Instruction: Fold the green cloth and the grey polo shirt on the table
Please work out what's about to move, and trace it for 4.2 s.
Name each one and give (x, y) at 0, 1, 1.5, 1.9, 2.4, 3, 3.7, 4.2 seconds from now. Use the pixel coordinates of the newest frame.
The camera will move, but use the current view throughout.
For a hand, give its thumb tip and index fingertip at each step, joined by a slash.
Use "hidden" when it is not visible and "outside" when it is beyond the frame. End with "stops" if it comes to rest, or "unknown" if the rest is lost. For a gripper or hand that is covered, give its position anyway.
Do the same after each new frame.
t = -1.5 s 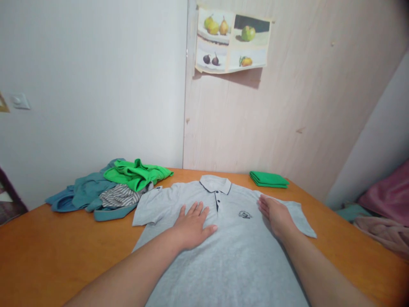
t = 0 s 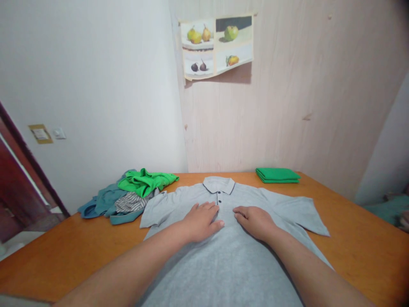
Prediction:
left hand: (225, 224)/(221, 210) (220, 210)/(222, 212) (221, 211)/(222, 208) (219, 211)/(216, 205) (221, 205)/(219, 204) (220, 203)/(222, 198) stops

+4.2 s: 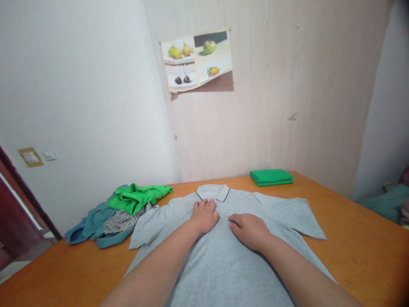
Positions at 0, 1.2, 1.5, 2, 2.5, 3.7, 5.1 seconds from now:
left hand: (216, 213)/(216, 204) (230, 202)/(226, 197) (231, 201)/(227, 196) (198, 201)/(201, 202) (196, 227)/(187, 216) (198, 228)/(193, 217) (196, 228)/(191, 217)
right hand: (231, 224)/(229, 222) (232, 224)/(229, 223) (232, 224)/(230, 223) (232, 223)/(230, 221) (234, 224)/(231, 221) (251, 204)/(252, 204) (256, 203)/(257, 203)

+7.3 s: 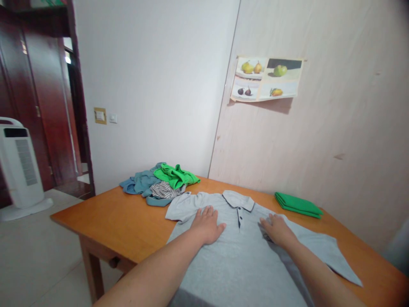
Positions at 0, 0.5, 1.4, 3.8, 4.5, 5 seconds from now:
right hand: (263, 224)/(264, 220) (256, 224)/(263, 220) stops

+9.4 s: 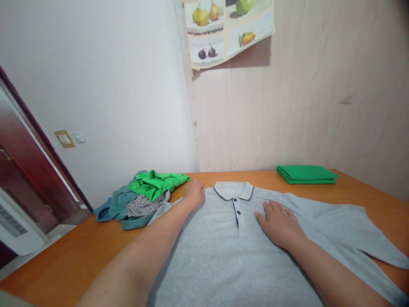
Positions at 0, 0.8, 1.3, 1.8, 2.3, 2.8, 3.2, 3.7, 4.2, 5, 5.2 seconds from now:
left hand: (203, 189)/(203, 191) (219, 199)/(213, 190) (228, 198)/(221, 190) (232, 197)/(229, 192) (243, 203)/(242, 193) (249, 211)/(243, 199) (248, 211)/(241, 198) (221, 220)/(212, 206) unknown

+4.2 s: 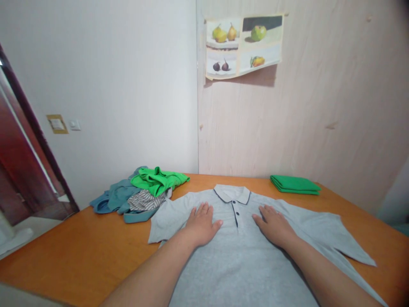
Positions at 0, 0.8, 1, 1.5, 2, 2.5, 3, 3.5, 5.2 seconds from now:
right hand: (255, 217)/(260, 209) (257, 219)/(262, 210) (257, 218)/(263, 210) (261, 216)/(268, 208) (256, 216)/(259, 207) (255, 216)/(258, 207) (303, 194)/(300, 192) (331, 206)/(333, 208) unknown

